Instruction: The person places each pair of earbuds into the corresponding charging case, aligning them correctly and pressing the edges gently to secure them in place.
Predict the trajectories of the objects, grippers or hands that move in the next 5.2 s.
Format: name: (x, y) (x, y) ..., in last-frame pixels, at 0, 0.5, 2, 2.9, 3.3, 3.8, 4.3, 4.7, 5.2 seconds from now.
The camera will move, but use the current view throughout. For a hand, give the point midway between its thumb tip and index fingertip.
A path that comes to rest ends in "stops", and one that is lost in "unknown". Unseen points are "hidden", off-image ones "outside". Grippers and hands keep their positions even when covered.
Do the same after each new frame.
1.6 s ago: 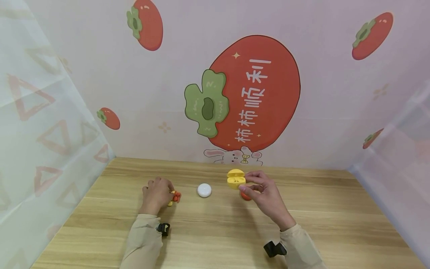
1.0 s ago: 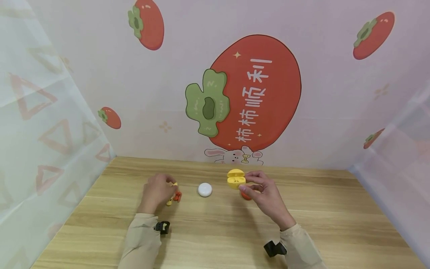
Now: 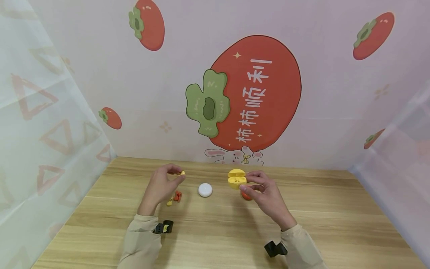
yellow earbud: (182, 173) (183, 172) (186, 170) (189, 171) (190, 170) (194, 169) (199, 170) (204, 170) (206, 170)
left hand: (183, 175) (184, 173) (187, 171) (189, 171) (189, 170) (193, 169) (198, 171) (204, 172) (205, 171)

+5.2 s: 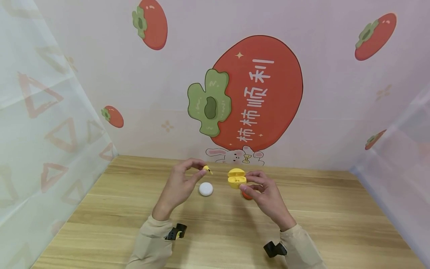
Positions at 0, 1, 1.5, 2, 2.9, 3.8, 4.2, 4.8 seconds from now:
yellow earbud: (207, 169) (217, 173) (222, 175) (225, 175) (229, 178) stops
left hand: (207, 170) (216, 175) (221, 176) (224, 178) (227, 181) stops

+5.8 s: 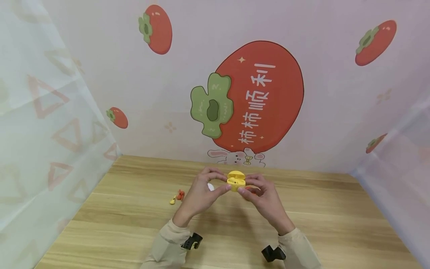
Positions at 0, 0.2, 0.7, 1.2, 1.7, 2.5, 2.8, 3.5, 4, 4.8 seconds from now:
yellow earbud: (173, 201) (173, 201) (173, 201) (173, 201) (174, 199) (173, 198) (173, 191) (189, 180) (196, 178) (203, 178)
left hand: (230, 186) (231, 186) (208, 180) (175, 192) (172, 201) (171, 202) (172, 197) (189, 183) (195, 180) (203, 179)
right hand: (238, 187) (239, 187) (244, 186) (246, 186) (247, 187) (246, 188) (246, 188) (245, 190) stops

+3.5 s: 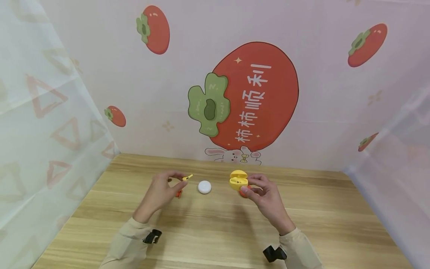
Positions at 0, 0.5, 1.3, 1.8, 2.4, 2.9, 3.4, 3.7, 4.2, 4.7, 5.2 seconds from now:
yellow charging case: (239, 180) (238, 180) (237, 181) (235, 181) (235, 181) (233, 182) (231, 182) stops
yellow earbud: (234, 180) (234, 180) (233, 181) (231, 180) (231, 181) (229, 182) (228, 182) (227, 183) (225, 183) hidden hidden
yellow earbud: (187, 178) (193, 176) (201, 176) (201, 177) (204, 176) (206, 174) (208, 173) (212, 173) (221, 174) (229, 177) (230, 180)
left hand: (186, 181) (192, 178) (200, 177) (201, 177) (204, 178) (207, 175) (209, 173) (212, 174) (222, 175) (229, 179) (230, 182)
right hand: (241, 187) (240, 188) (239, 188) (238, 188) (238, 188) (236, 188) (235, 189) (234, 189) stops

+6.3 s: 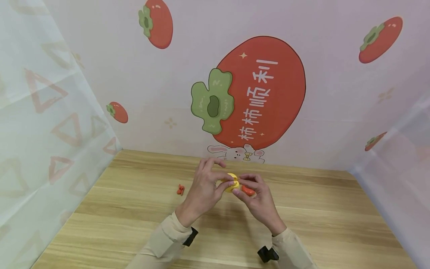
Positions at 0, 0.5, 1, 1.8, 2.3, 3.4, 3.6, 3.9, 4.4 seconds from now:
yellow charging case: (232, 183) (231, 182) (233, 181) (230, 184) (231, 185) (231, 182) (229, 185) (228, 188) (227, 191)
left hand: (234, 184) (229, 179) (225, 172) (227, 177) (229, 181) (227, 184) (226, 186) (226, 190) (224, 193)
right hand: (234, 187) (235, 187) (236, 187) (233, 189) (234, 189) (235, 186) (233, 187) (230, 192) (227, 194)

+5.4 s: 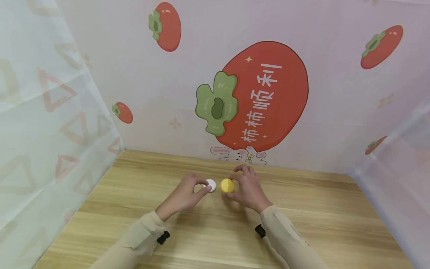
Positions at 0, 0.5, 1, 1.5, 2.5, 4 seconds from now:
left hand: (210, 189) (201, 185) (194, 182) (197, 182) (211, 181) (228, 183)
right hand: (227, 188) (226, 188) (225, 189) (225, 188) (249, 189) (248, 185)

